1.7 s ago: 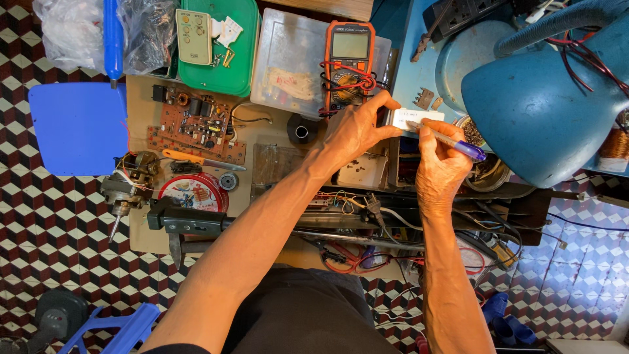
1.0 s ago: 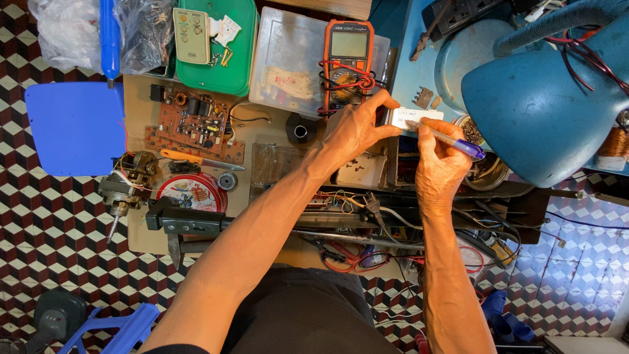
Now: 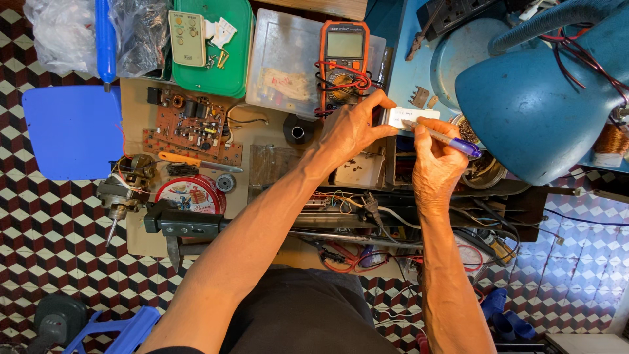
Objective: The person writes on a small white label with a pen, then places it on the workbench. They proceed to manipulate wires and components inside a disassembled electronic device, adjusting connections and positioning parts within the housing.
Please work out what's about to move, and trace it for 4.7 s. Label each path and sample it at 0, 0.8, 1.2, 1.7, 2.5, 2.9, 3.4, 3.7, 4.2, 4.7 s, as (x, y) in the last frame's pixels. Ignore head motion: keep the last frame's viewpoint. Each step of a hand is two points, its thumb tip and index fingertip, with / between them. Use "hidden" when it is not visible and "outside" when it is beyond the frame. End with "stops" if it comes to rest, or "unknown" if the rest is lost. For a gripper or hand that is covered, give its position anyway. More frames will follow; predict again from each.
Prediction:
pen with blue cap: (442, 137) (444, 136) (445, 137) (445, 136) (450, 137) (456, 137) stops
right hand: (420, 128)/(423, 123) (421, 127)/(424, 122) (421, 127)/(424, 123) (423, 127)/(425, 122) (430, 126)/(429, 123) (439, 126)/(434, 125) stops

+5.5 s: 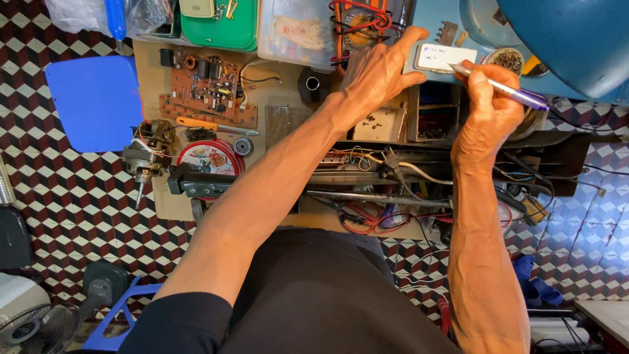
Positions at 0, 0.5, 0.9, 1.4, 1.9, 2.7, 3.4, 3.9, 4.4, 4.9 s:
pen with blue cap: (498, 87) (479, 235) (446, 239) (414, 189) (439, 182) (439, 177) (431, 176) stops
bundle of thin colored wires: (359, 157) (362, 164) (369, 158) (369, 161) (360, 160) (366, 157) (366, 159) (366, 158) (373, 160) (371, 163)
dark power plug with cord: (391, 160) (391, 160) (391, 160) (398, 161) (430, 156) (427, 154) (417, 154) stops
left hand: (424, 76)/(421, 36) (350, 174)/(348, 168) (375, 175)/(373, 168) (372, 179)/(370, 175) (355, 176)/(355, 173) (356, 164)/(354, 171) (364, 175)/(358, 176) (338, 147)/(340, 146) (364, 152)/(359, 158) (365, 156)/(364, 151)
right hand: (479, 74)/(479, 69) (470, 210)/(469, 196) (435, 224)/(444, 213) (400, 181)/(416, 168) (423, 174)/(443, 165) (425, 170)/(443, 162) (415, 172)/(435, 162) stops

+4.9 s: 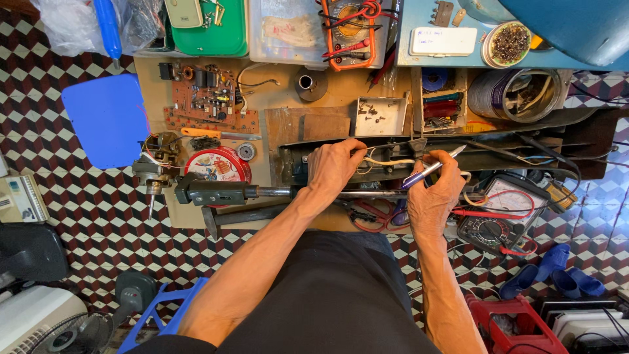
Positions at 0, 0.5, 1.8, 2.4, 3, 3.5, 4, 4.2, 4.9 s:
pen with blue cap: (433, 167) hidden (434, 167) (489, 113) (479, 65) (473, 61) (468, 56) stops
small white label: (443, 40) (443, 40) (443, 40) (443, 40) (432, 41) stops
left hand: (362, 153)/(361, 147) (364, 157)/(366, 152) (367, 150)/(372, 156) (404, 89)/(389, 53) (411, 56)/(409, 24) stops

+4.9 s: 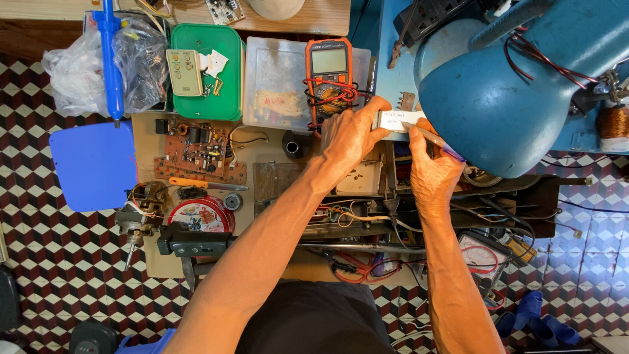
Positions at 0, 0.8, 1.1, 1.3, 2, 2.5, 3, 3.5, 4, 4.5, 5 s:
pen with blue cap: (435, 141) (438, 141) (439, 142) (439, 142) (437, 138) (438, 140) (434, 137) (422, 130) (420, 130) (438, 182) (458, 241)
left hand: (387, 133)/(384, 109) (387, 133)/(385, 108) (387, 133)/(384, 108) (386, 134)/(384, 109) (386, 134)/(384, 110) (387, 134)/(384, 109) (386, 133)/(383, 110) (386, 134)/(384, 108) (385, 135)/(382, 110) (384, 136)/(381, 109) (360, 177)/(362, 167)
right hand: (412, 131)/(416, 123) (415, 131)/(421, 121) (414, 131)/(421, 121) (417, 131)/(423, 120) (421, 129)/(428, 120) (420, 131)/(427, 121) (421, 131)/(432, 121) (423, 130)/(437, 118) (425, 128)/(438, 118) (432, 138)/(437, 128) (433, 224)/(439, 216)

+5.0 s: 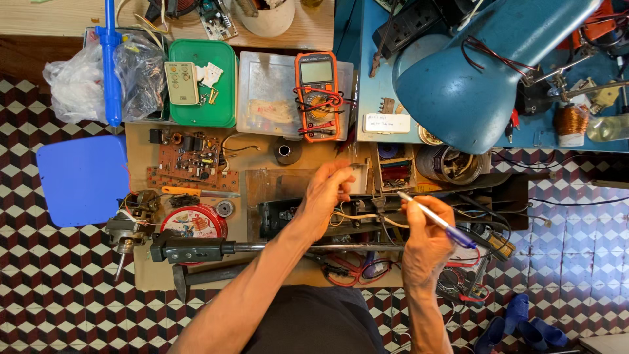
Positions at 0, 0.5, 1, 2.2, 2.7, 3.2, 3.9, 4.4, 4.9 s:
pen with blue cap: (436, 219) (384, 256) (356, 258) (408, 203) (409, 149) stops
left hand: (347, 170)/(349, 163) (319, 207)/(332, 206) (313, 220)/(328, 215) (324, 172)/(334, 163) (363, 141)/(358, 111) stops
right hand: (414, 205)/(419, 198) (361, 246)/(366, 237) (334, 252)/(340, 243) (387, 190)/(391, 183) (394, 141)/(397, 132) (390, 139)/(391, 129) (392, 141)/(393, 135) stops

